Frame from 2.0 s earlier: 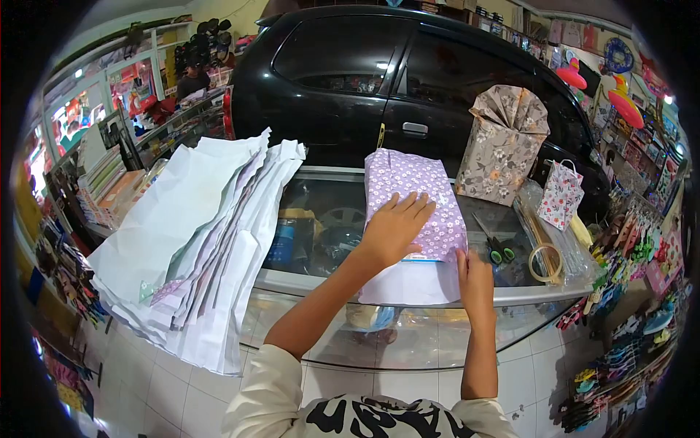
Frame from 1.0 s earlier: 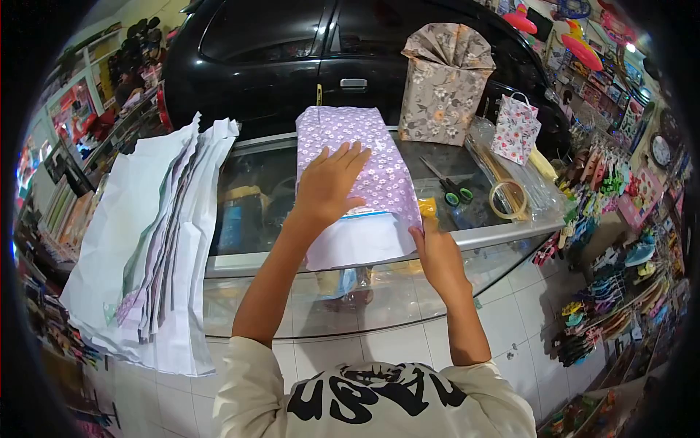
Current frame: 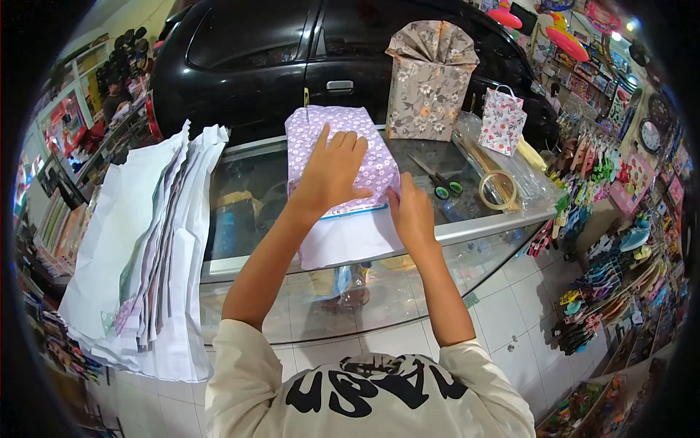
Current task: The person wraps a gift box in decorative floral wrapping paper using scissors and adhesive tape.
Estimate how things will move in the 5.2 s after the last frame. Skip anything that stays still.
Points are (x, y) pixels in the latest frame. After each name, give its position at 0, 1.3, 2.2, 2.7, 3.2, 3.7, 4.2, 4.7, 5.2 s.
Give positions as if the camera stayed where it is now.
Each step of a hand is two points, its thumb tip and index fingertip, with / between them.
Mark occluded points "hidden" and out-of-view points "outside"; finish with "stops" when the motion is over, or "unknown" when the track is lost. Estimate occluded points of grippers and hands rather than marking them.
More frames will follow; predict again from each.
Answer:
left hand: (367, 190)/(362, 152) (392, 184)/(395, 182) (391, 176)/(394, 179) (401, 168)/(392, 170) (402, 166)/(387, 166) (399, 172)/(388, 169) (396, 179)/(390, 171) (396, 178)/(391, 169) (292, 195)/(281, 187)
right hand: (390, 193)/(401, 188) (401, 203)/(403, 201) (405, 233)/(409, 226) (403, 225)/(410, 225) (400, 193)/(409, 196) (411, 240)/(420, 239) (409, 224)/(419, 227) (409, 254)/(420, 253) (340, 185)/(336, 173)

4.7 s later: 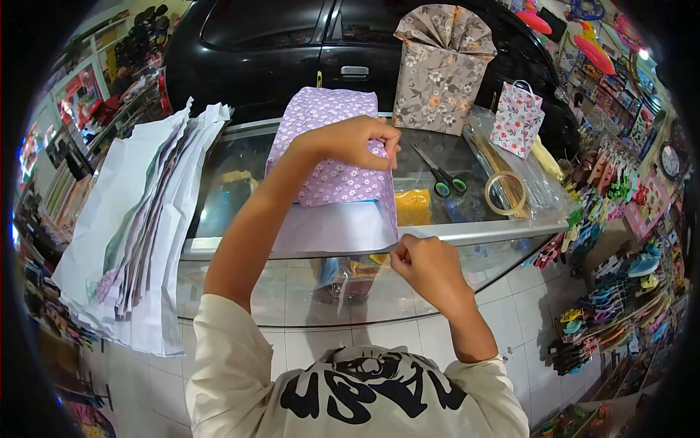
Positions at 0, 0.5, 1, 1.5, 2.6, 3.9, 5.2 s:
left hand: (385, 167)/(381, 158) (269, 178)/(260, 169) (275, 174)/(269, 175) (271, 205)/(264, 195) (298, 258)/(298, 242) (296, 172)/(301, 139) (348, 169)/(381, 150)
right hand: (393, 254)/(406, 254) (317, 170)/(313, 156) (278, 169)/(273, 162) (272, 171)/(274, 164) (369, 247)/(363, 225) (356, 173)/(366, 165) (379, 188)/(393, 176)

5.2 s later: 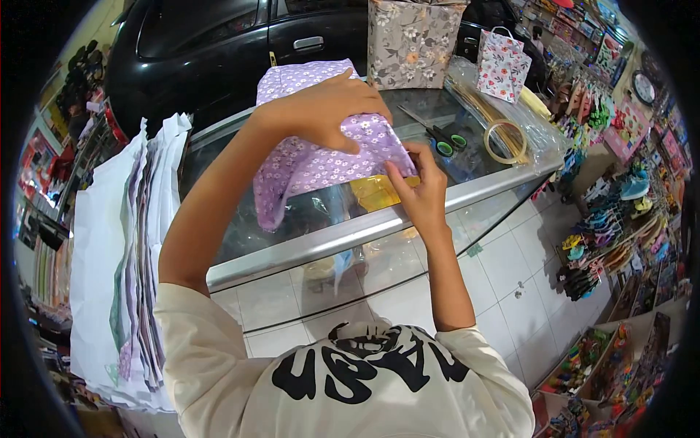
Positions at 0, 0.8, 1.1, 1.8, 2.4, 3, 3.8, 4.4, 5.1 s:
gift box in purple floral wrapping paper: (322, 126) (321, 121) (324, 121) (362, 116) (330, 120) (330, 98) (325, 95) stops
left hand: (350, 150)/(382, 121) (374, 135)/(383, 120) (381, 129)/(383, 117) (410, 82)/(412, 73) (303, 143)/(317, 114) (299, 149)/(320, 122) (306, 142)/(322, 123) (317, 147)/(323, 126) (325, 163)/(315, 155)
right hand: (388, 163)/(400, 147) (389, 159)/(403, 149) (389, 151)/(404, 140) (446, 104)/(447, 94) (372, 105)/(355, 94) (367, 128)/(345, 108) (366, 157)/(349, 142) (357, 161)/(342, 139) (351, 170)/(336, 133)

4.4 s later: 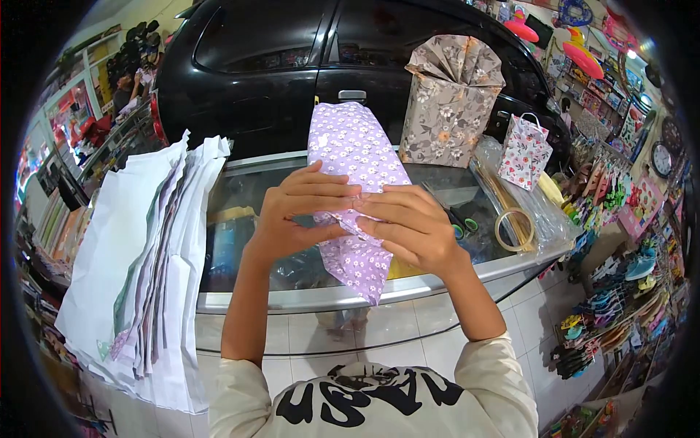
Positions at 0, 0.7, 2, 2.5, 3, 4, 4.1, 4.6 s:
gift box in purple floral wrapping paper: (357, 180) (356, 178) (352, 187) (348, 189) stops
left hand: (343, 222)/(352, 207) (347, 238)/(340, 231) (363, 231)/(353, 222) (362, 234)/(351, 219) (368, 240)/(355, 223) (346, 226)/(325, 224) (349, 226)/(331, 227) (353, 230)/(350, 226)
right hand: (374, 243)/(365, 223) (367, 250)/(361, 219) (386, 241)/(368, 226) (395, 240)/(381, 221) (396, 241)/(376, 223) (394, 240)/(359, 221) (394, 241)/(360, 226) (391, 241)/(375, 220)

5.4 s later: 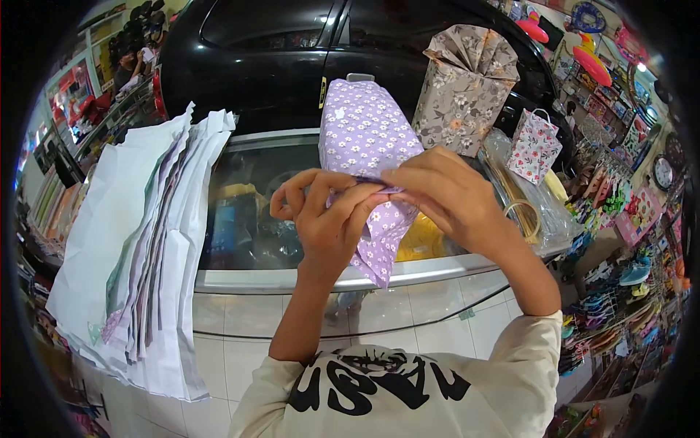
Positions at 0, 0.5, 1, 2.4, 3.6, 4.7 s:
gift box in purple floral wrapping paper: (367, 157) (369, 156) (374, 161) (381, 161) (383, 158) (377, 161)
left hand: (380, 199)/(371, 192) (370, 197)/(357, 188) (380, 193)/(375, 185) (397, 199)/(389, 196) (386, 194)/(361, 168) (359, 191)/(381, 178)
right hand: (407, 209)/(388, 179) (401, 204)/(398, 175) (402, 204)/(401, 179) (404, 195)/(409, 181) (394, 193)/(398, 184) (394, 226)/(391, 211)

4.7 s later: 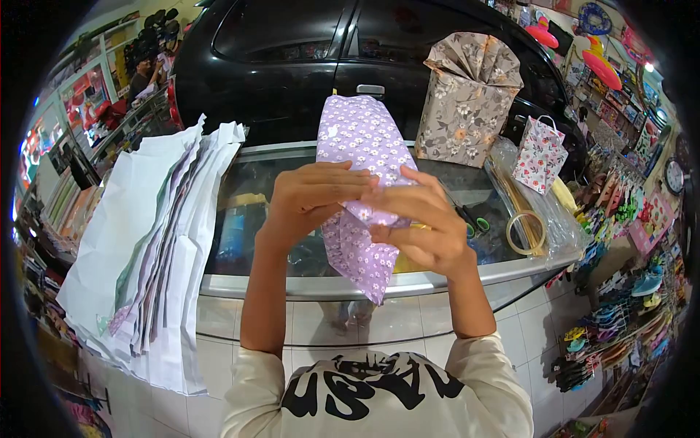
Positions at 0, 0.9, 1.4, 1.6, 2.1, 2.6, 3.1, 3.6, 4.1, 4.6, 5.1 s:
left hand: (348, 204)/(369, 190) (347, 208)/(372, 195) (330, 206)/(369, 190) (329, 210)/(369, 190) (332, 209)/(370, 195) (356, 219)/(361, 191) (363, 212)/(351, 179) (361, 212)/(352, 180) (354, 210)/(349, 180) (354, 207)/(346, 179) (361, 202)/(355, 175)
right hand: (381, 238)/(375, 223) (384, 249)/(376, 243) (389, 211)/(392, 171) (384, 217)/(394, 175) (405, 201)/(393, 189) (382, 213)/(387, 181) (384, 212)/(409, 156) (410, 195)/(407, 177) (403, 188)/(402, 174) (392, 197)/(398, 170) (381, 202)/(396, 171)

